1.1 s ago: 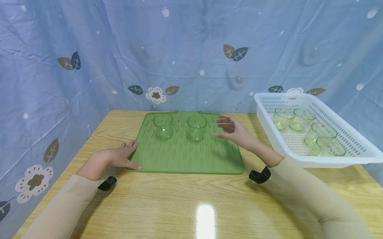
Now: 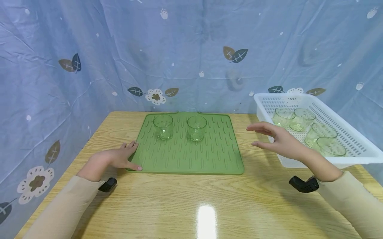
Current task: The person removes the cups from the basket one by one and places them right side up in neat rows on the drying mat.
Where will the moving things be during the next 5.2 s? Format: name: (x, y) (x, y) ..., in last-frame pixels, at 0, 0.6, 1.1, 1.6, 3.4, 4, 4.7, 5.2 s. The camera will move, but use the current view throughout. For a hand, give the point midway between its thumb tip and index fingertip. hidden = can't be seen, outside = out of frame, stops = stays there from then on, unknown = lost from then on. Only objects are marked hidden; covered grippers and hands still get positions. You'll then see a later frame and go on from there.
green glass cup: (329, 147) (329, 147) (329, 147) (329, 147) hidden (320, 146) (317, 144) (313, 140)
right hand: (252, 137) (291, 137) (314, 140) (331, 143) unknown

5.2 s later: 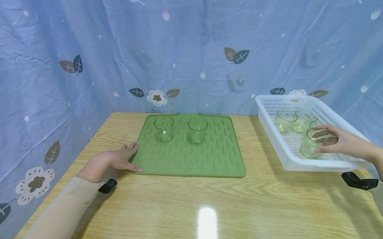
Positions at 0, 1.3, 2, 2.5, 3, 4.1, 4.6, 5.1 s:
green glass cup: (315, 143) (315, 134) (310, 129) (302, 125) (291, 121) (259, 123) (244, 128) (233, 130)
right hand: (314, 139) (312, 130) (308, 125) (300, 120) (290, 116) (257, 118) (242, 122) (231, 125)

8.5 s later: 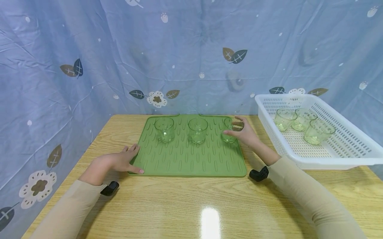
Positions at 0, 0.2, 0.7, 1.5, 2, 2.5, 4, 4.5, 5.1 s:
right hand: (232, 123) (230, 124) (226, 125) (236, 129) (243, 129) (249, 126) (286, 84) (286, 100) (284, 111)

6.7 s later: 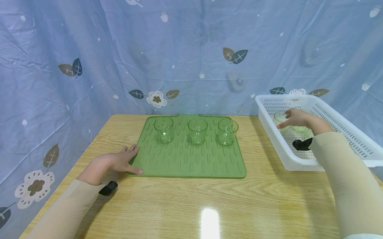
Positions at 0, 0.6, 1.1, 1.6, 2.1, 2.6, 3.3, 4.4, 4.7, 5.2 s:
green glass cup: (282, 122) (282, 119) (285, 115) (291, 107) (291, 106) (285, 107) (264, 110) (227, 123) (216, 131) (199, 137)
right hand: (284, 120) (285, 115) (287, 110) (291, 99) (290, 96) (284, 98) (261, 103) (224, 119) (213, 126) (195, 134)

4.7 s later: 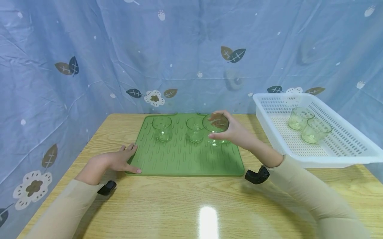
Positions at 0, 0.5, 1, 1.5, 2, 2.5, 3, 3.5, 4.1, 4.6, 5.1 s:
green glass cup: (215, 129) (197, 136) (184, 142) (169, 149) (161, 152) (157, 154) stops
right hand: (211, 125) (194, 133) (180, 139) (165, 146) (157, 149) (152, 150) (150, 150) (151, 150) (157, 150) (169, 153) (203, 136)

